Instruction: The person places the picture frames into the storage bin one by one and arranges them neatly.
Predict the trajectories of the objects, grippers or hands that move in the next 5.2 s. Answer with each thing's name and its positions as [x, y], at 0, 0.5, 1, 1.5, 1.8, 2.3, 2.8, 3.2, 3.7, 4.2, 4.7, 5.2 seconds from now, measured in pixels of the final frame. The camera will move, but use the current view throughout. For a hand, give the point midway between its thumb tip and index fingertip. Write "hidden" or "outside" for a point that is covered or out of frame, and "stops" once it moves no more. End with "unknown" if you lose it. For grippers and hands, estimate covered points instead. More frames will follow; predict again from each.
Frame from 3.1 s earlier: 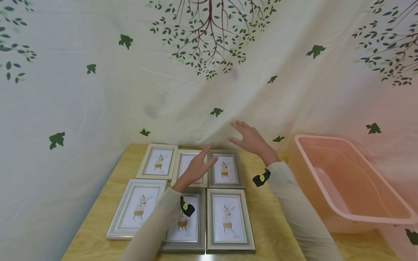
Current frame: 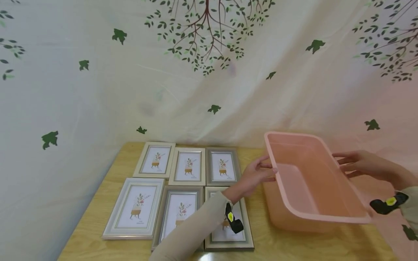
pink plastic storage bin: [309, 181] [295, 175] [285, 169] [280, 166] stops
left hand: [274, 163] [260, 158] [252, 153] [248, 150] [248, 150] [224, 144] [176, 146] [149, 149] [142, 152] [143, 157] stops

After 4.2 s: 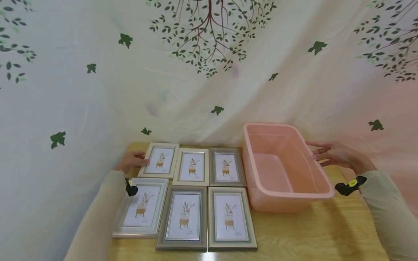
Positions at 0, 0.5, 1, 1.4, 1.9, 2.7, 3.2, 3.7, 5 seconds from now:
small cream picture frame: [160, 160] [160, 160] [160, 160] [161, 161] [161, 159] [161, 156] [162, 153] [163, 153] [189, 135]
left hand: [148, 157] [150, 157] [149, 158] [149, 158] [150, 155] [150, 148] [150, 145] [149, 144] [170, 129]

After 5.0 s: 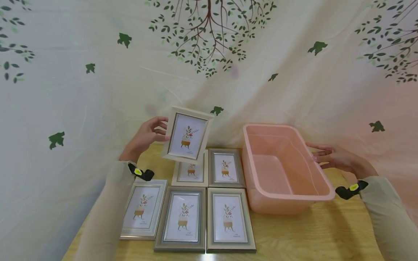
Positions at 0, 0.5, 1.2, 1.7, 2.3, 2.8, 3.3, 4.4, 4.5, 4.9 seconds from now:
small cream picture frame: [187, 136] [203, 127] [228, 116] [248, 110] [269, 111] [279, 117] [279, 119] [275, 127] [275, 127] [274, 132]
left hand: [169, 129] [184, 121] [207, 111] [227, 106] [249, 108] [259, 113] [261, 116] [262, 122] [262, 122] [262, 126]

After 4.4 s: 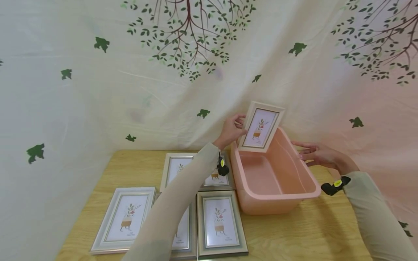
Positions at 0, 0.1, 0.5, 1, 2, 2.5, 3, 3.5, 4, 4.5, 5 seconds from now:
small cream picture frame: [261, 128] [261, 128] [260, 133] [262, 138] [259, 146] [255, 146] [254, 146] [253, 144] stops
left hand: [248, 124] [248, 124] [249, 128] [253, 132] [252, 132] [247, 130] [245, 130] [244, 129] [242, 127] [240, 128] [218, 133]

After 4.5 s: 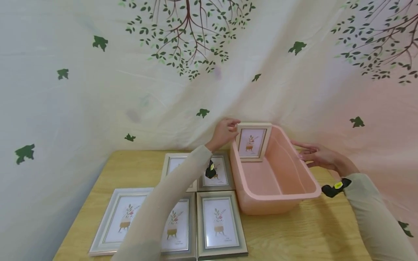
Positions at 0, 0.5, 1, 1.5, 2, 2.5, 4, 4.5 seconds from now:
left hand: [239, 127] [218, 133] [183, 146] [169, 157] [169, 162] [168, 162] [168, 161] [166, 156]

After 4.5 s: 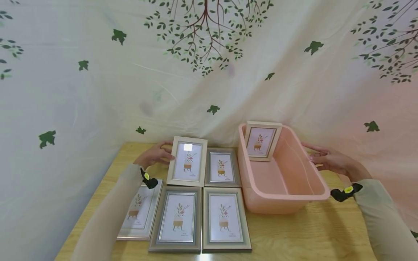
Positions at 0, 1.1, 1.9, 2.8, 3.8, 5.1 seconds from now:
small cream picture frame: [188, 161] [193, 158] [197, 146] [209, 125] [248, 111] [275, 126]
left hand: [176, 151] [181, 144] [182, 134] [190, 114] [225, 100] [255, 116]

